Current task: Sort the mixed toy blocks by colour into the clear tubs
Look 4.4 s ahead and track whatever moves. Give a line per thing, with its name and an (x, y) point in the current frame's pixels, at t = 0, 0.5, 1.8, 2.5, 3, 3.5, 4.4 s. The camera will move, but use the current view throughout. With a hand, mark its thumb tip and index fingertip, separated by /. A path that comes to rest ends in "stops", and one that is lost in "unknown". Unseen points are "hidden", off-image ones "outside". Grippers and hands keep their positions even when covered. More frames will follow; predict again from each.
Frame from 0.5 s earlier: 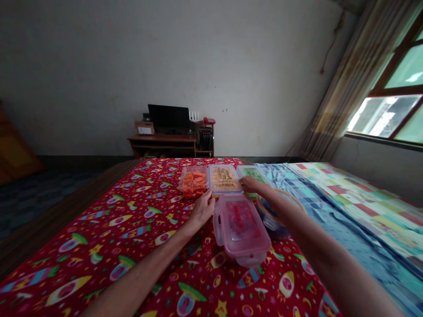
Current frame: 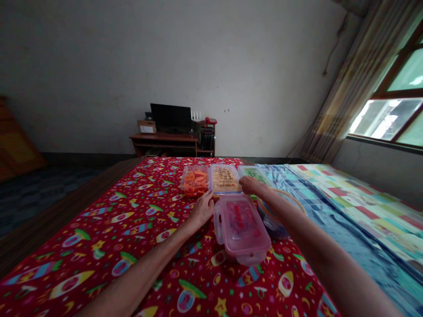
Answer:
left hand: (211, 200)/(216, 190) (206, 205)/(213, 190) (171, 262)/(185, 252) stops

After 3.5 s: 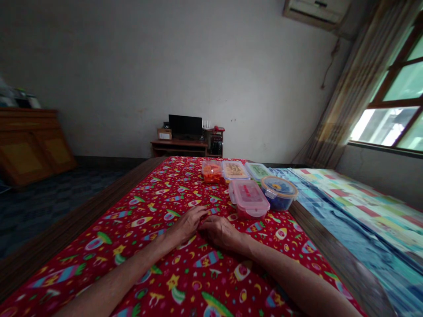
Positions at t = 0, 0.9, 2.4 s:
pink clip-on lid: (249, 195) (250, 195) (261, 188)
right hand: (209, 233)/(198, 233) (236, 206)/(234, 195) (251, 185)/(246, 183)

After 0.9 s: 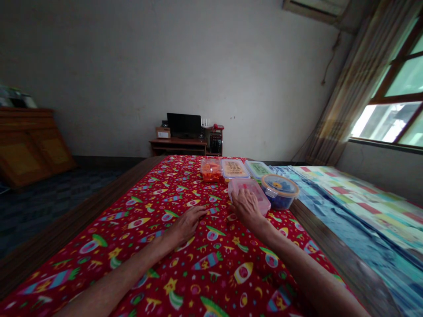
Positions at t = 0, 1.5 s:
pink clip-on lid: (250, 194) (261, 187)
right hand: (235, 206)/(233, 194) (251, 184)/(246, 182)

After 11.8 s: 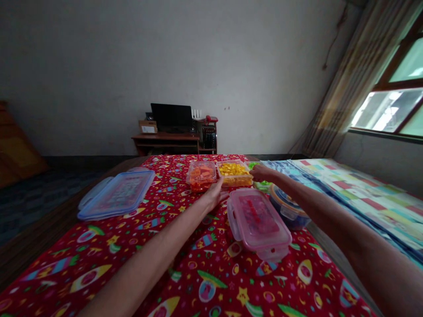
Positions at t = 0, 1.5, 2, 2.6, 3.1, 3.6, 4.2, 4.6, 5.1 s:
clear rectangular tub for yellow blocks: (234, 175) (116, 236) (83, 258) (91, 268) (124, 248) (136, 237) (118, 244) (106, 250) (125, 240)
clear rectangular tub for green blocks: (259, 179) hidden (226, 179) (175, 236) (161, 235) (169, 223) (161, 228) (170, 223) (188, 207)
bunch of yellow toy blocks: (233, 172) (118, 231) (86, 254) (106, 271) (126, 284) (139, 267) (130, 278) (130, 311) outside
bunch of green toy blocks: (260, 180) hidden (223, 174) (169, 234) (156, 242) (167, 238) (154, 261) (159, 268) (171, 288)
left hand: (224, 176)/(228, 180) (60, 270)/(70, 249) (9, 292)/(25, 250) (81, 270)/(74, 232) (147, 282)/(105, 240) (148, 276)/(118, 239) (134, 279)/(100, 241) (129, 289)/(95, 255) (143, 281)/(108, 238)

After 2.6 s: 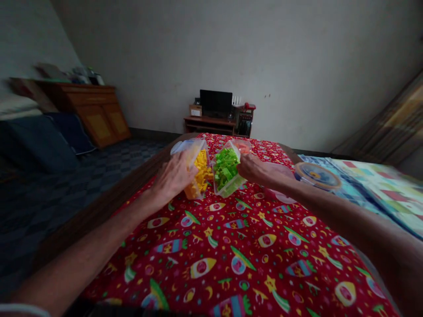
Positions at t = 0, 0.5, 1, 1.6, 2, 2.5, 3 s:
clear rectangular tub for yellow blocks: (195, 169) (208, 165) (210, 164) (202, 165) (200, 164) (212, 158) (204, 149)
clear rectangular tub for green blocks: (228, 169) (223, 165) (226, 162) (223, 162) (228, 160) (240, 152) (233, 143)
bunch of yellow toy blocks: (200, 173) (208, 180) (210, 178) (206, 182) (208, 192) (214, 193) (208, 194)
bunch of green toy blocks: (226, 166) (221, 167) (224, 169) (218, 176) (221, 180) (229, 184) (231, 192)
left hand: (194, 167)/(189, 152) (216, 183)/(201, 159) (213, 185)/(204, 161) (206, 185)/(197, 160) (205, 187)/(199, 162) (215, 180)/(208, 153) (212, 172)/(203, 146)
right hand: (241, 168)/(241, 172) (217, 174)/(225, 162) (221, 178)/(225, 161) (223, 177)/(223, 160) (230, 181)/(226, 164) (239, 165)/(240, 146) (235, 161)/(232, 143)

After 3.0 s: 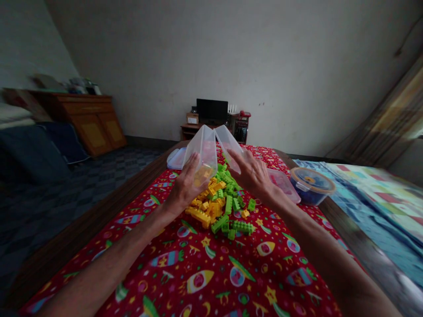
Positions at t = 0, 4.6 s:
clear rectangular tub for yellow blocks: (201, 157) (268, 159)
clear rectangular tub for green blocks: (229, 151) (287, 162)
bunch of yellow toy blocks: (206, 202) (206, 185)
left hand: (209, 179)/(199, 154) (196, 157)/(200, 158)
right hand: (232, 167)/(228, 150) (241, 155)/(244, 156)

